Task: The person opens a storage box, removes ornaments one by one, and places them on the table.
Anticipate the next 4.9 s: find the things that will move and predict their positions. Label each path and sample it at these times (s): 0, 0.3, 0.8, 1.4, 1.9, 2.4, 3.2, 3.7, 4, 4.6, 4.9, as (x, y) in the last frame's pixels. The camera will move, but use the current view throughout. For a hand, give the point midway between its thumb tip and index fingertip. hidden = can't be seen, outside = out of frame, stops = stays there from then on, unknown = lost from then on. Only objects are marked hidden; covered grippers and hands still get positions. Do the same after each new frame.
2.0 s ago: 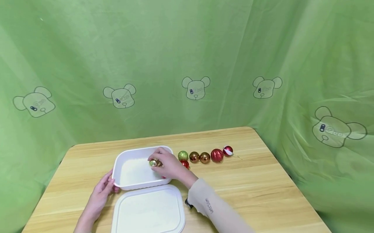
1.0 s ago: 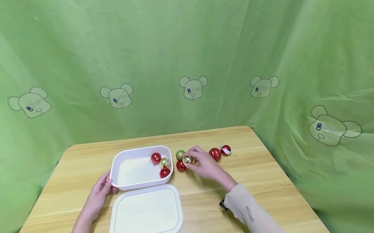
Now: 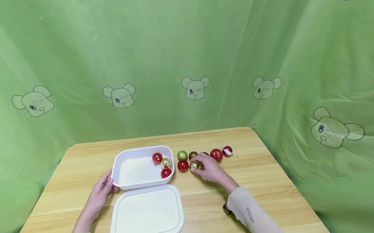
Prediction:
right hand: (200, 165) (200, 165) (200, 166) (200, 164) (196, 161) (184, 162) (172, 159) (164, 153) (159, 154) (158, 159) (158, 160)

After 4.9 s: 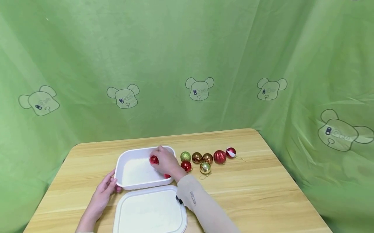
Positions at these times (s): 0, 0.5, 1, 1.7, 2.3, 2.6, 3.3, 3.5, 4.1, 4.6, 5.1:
shiny red ball ornament: (154, 161) (155, 162) (154, 160) (165, 159) (185, 159) (197, 160) (214, 164) (216, 165) (214, 168) stops
right hand: (161, 160) (161, 162) (160, 159) (170, 158) (190, 158) (202, 158) (220, 162) (222, 163) (221, 165) stops

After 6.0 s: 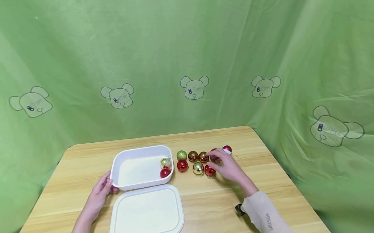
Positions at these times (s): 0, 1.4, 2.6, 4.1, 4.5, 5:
shiny gold ball ornament: (165, 163) (165, 163) (165, 161) (173, 157) (184, 157) (204, 157)
right hand: (215, 158) (174, 158) (171, 160) (179, 155) (190, 156) (210, 156)

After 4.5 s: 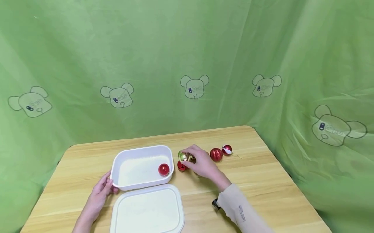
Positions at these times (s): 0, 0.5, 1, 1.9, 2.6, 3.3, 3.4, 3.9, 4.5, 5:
shiny gold ball ornament: (185, 157) (205, 157) (217, 158) (221, 163) (221, 165) stops
right hand: (191, 156) (211, 156) (224, 156) (228, 161) (228, 163) stops

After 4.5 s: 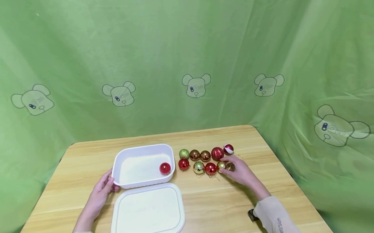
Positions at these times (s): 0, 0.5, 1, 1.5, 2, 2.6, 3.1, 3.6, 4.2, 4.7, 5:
right hand: (230, 163) (231, 164) (231, 166) (229, 165) (230, 164) (223, 156) (193, 158) (176, 161) (170, 166) stops

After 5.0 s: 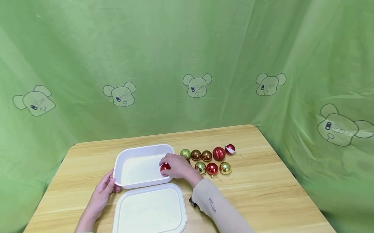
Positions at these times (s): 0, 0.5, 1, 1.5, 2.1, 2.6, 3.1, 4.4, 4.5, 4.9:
shiny red ball ornament: (165, 168) (165, 169) (164, 166) (166, 161) (169, 158) (174, 156) (184, 154) (230, 156) (232, 157) (237, 158)
right hand: (170, 168) (170, 169) (169, 165) (171, 160) (174, 156) (180, 154) (190, 152) (237, 152) (239, 152) (243, 154)

